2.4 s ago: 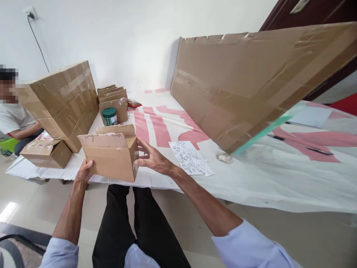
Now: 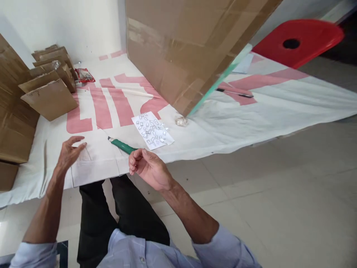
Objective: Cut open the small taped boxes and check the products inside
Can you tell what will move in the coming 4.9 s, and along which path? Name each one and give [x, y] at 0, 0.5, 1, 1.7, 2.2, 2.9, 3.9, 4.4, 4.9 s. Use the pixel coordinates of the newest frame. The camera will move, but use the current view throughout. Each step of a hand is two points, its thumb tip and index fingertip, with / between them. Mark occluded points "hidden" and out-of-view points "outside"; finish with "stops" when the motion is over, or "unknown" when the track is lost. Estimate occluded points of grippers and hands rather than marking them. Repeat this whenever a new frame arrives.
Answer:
left hand: [88, 143]/[84, 140] [127, 194]/[126, 185] [138, 195]/[142, 195] [133, 159]/[136, 148] [127, 157]/[129, 152] stops
right hand: [142, 149]/[135, 160] [144, 192]/[144, 202] [131, 195]/[134, 206] [165, 155]/[160, 153] [173, 137]/[169, 137] [171, 129]/[165, 128] [171, 129]/[167, 130] [173, 135]/[169, 136] [172, 142]/[167, 144]

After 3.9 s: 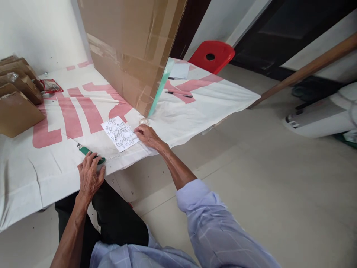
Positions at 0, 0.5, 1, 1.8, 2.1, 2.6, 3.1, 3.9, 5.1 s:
left hand: [101, 165]/[102, 159] [101, 165]/[102, 159] [102, 166]/[103, 159] [101, 165]/[102, 159] [101, 165]/[102, 159] [101, 165]/[102, 159] [101, 165]/[102, 159] [103, 149]/[108, 138] [109, 143]/[113, 136]
right hand: [137, 133]/[134, 134] [139, 138]/[136, 139] [139, 145]/[135, 147] [135, 132]/[131, 133] [133, 132]/[130, 133] [135, 130]/[132, 132] [134, 131]/[133, 132] [135, 132]/[134, 132] [136, 128]/[135, 130]

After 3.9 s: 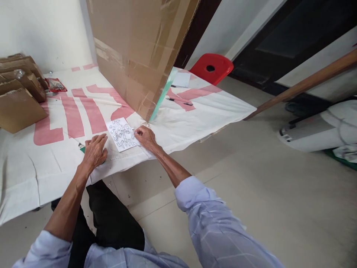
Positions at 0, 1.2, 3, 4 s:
white paper with scribbled labels: [123, 134] [123, 134] [122, 134] [115, 143]
left hand: [104, 150]/[110, 139] [110, 144]/[115, 137] [111, 144]/[116, 139] [101, 152]/[107, 146]

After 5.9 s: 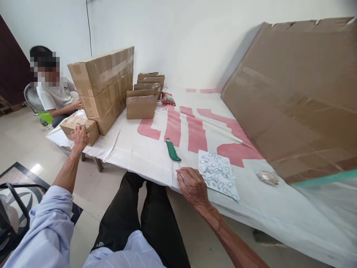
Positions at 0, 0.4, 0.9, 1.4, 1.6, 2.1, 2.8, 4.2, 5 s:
small taped cardboard box: [80, 130] [94, 133] [121, 144] [148, 150] [154, 151] [159, 150] [167, 148] [167, 154] [166, 145]
left hand: [89, 133]/[87, 127] [84, 126]/[78, 121] [107, 143]/[102, 139] unknown
right hand: [179, 173]/[174, 173] [180, 170]/[175, 170] [173, 164]/[169, 161] [171, 161]/[171, 156] [177, 162]/[176, 158] [186, 160]/[180, 159] [172, 146]/[166, 145] [170, 144]/[164, 145] [227, 130]/[227, 137]

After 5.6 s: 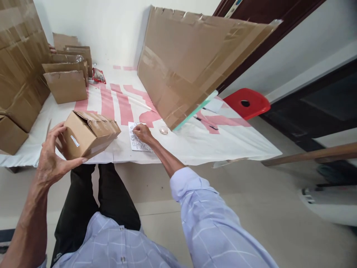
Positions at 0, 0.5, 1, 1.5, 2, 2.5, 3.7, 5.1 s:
small taped cardboard box: [89, 135] [90, 135] [80, 141] [77, 148] [78, 151] [82, 154] [83, 157] [79, 155]
green utility knife: hidden hidden [108, 134] [108, 134] [108, 134] [107, 129] [105, 120] [104, 133]
left hand: [89, 161]/[70, 128] [87, 161]/[68, 128] [73, 165]/[46, 135] [64, 170]/[44, 144] [61, 174]/[43, 149] [65, 176]/[53, 155] [67, 177]/[56, 153] [65, 178]/[54, 150]
right hand: [135, 132]/[134, 134] [133, 133]/[131, 135] [132, 133]/[130, 134] [116, 128]/[114, 130] [103, 134]/[101, 136] [111, 136]/[113, 134] [106, 121]/[113, 127] [108, 132]/[110, 132]

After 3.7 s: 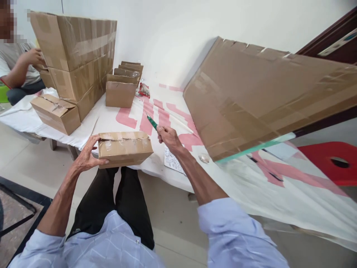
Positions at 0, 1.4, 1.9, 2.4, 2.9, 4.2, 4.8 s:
green utility knife: [154, 124] [152, 135] [152, 144] [159, 152] stops
left hand: [108, 161]/[105, 139] [108, 161]/[105, 135] [105, 160]/[101, 132] [107, 159]/[102, 131] [110, 163]/[108, 132] [113, 163]/[110, 129] [111, 171]/[110, 136]
right hand: [153, 125]/[156, 133] [155, 135]/[156, 136] [151, 143]/[148, 142] [131, 132]/[128, 129] [135, 125]/[135, 131] [134, 126]/[132, 132] [126, 154]/[125, 157]

